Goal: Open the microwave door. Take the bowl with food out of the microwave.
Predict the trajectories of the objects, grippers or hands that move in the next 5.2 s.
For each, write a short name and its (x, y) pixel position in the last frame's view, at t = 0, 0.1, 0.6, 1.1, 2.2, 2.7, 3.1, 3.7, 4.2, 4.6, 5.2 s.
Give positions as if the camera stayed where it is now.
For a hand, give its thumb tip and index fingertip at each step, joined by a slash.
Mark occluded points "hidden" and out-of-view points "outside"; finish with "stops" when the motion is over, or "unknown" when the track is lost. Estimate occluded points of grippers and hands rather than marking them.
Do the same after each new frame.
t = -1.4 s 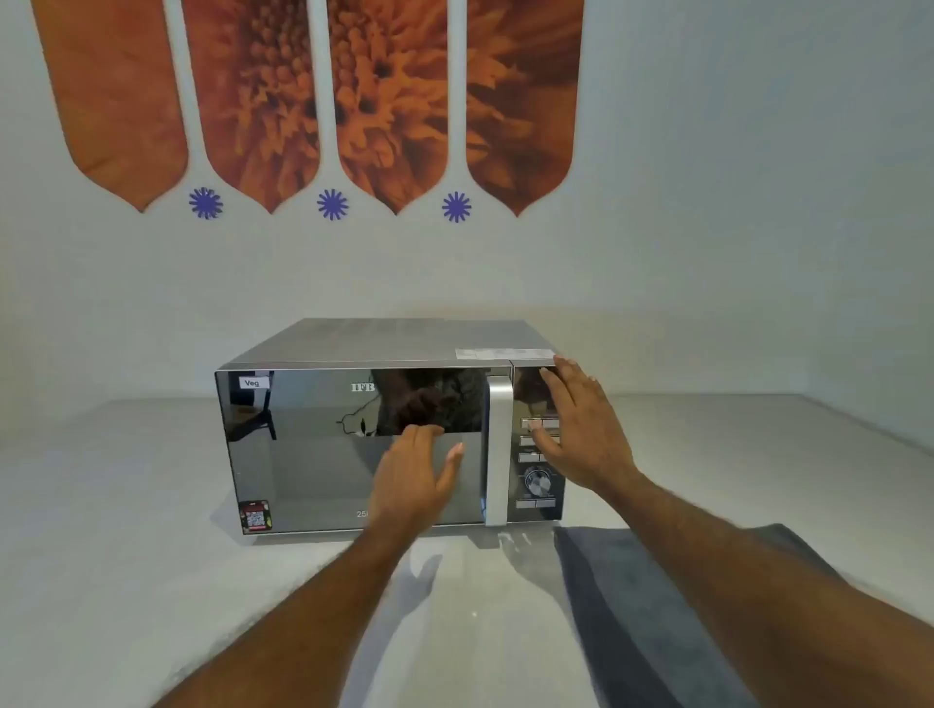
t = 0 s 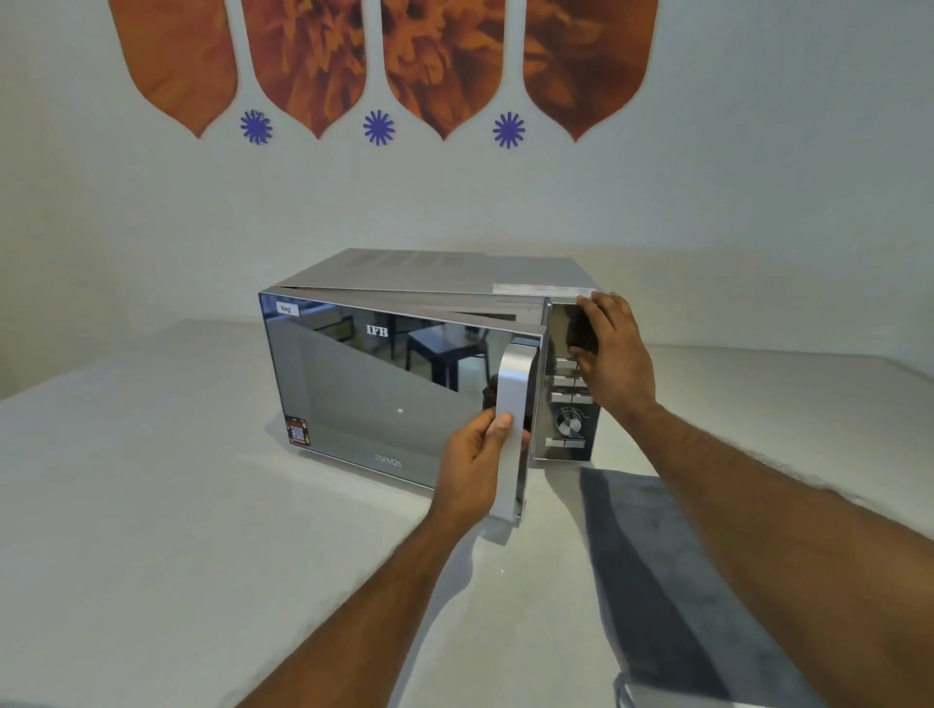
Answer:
mirrored microwave door with silver handle: (391, 401) (382, 407) (323, 438) (241, 481) (249, 460) stops
glass bowl of orange food: hidden hidden (427, 366) (427, 366) (427, 366) (427, 366) (427, 366) (427, 368) (425, 356) (447, 407) (539, 480)
left hand: (507, 417)/(520, 426) (497, 425)/(510, 433) (330, 508)/(376, 509) (102, 584)/(180, 546) (458, 519)/(450, 501) (426, 406)/(417, 400) (425, 365)/(407, 366) (410, 372)/(412, 367) (408, 360)/(391, 351) (417, 407)/(413, 399) (508, 478)/(507, 453)
right hand: (574, 354)/(586, 296) (572, 353)/(584, 296) (563, 364)/(590, 296) (557, 366)/(586, 298) (486, 436)/(496, 390) (447, 422)/(460, 392) (446, 368)/(451, 373) (436, 351)/(432, 356) (447, 357)/(434, 356) (474, 379)/(466, 380) (570, 470)/(560, 456)

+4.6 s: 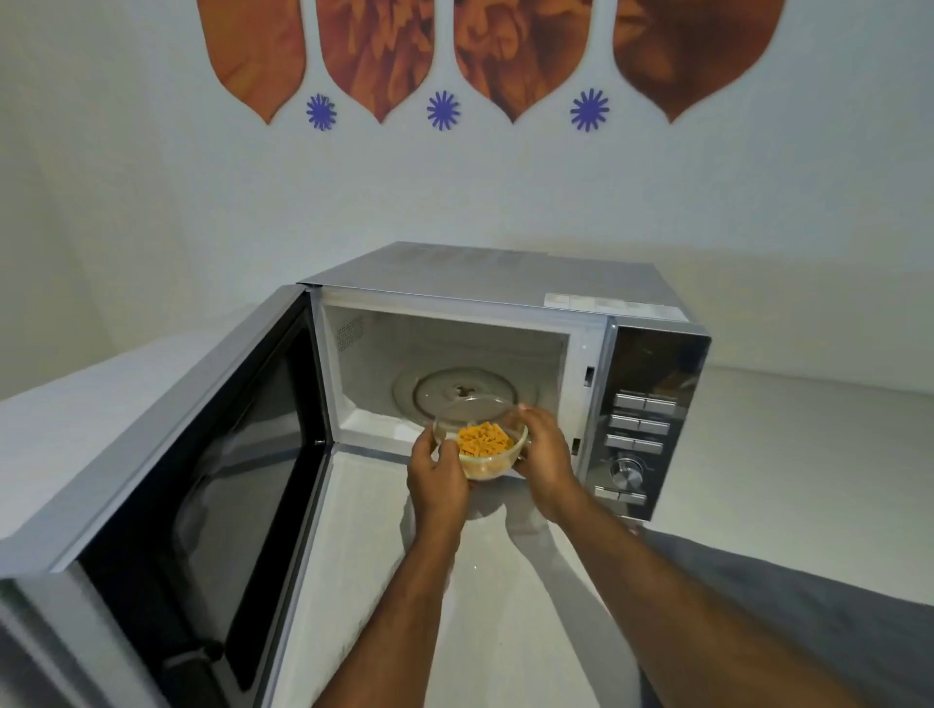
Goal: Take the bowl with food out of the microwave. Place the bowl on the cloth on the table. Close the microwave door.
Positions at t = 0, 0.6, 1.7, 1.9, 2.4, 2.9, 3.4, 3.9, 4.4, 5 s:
mirrored microwave door with silver handle: (233, 485) (233, 485) (233, 485) (233, 485) (233, 485) (233, 485) (229, 491) (311, 471) (385, 435) (427, 402)
glass bowl of orange food: (482, 441) (585, 553) (851, 697) (858, 693) (856, 684) stops
left hand: (445, 438)/(444, 424) (544, 545)/(547, 510) (800, 650)/(785, 610) (778, 633)/(802, 635) (585, 623)/(583, 597) outside/(404, 671) (13, 704)/outside (269, 662)/(246, 555) (497, 538)/(497, 460) (591, 420)/(583, 358)
right hand: (517, 410)/(508, 409) (628, 547)/(615, 525) outside outside (716, 624)/(701, 573) (444, 647)/(446, 596) (285, 673)/(290, 610) (394, 630)/(410, 564) (497, 587)/(508, 552) (544, 474)/(557, 455)

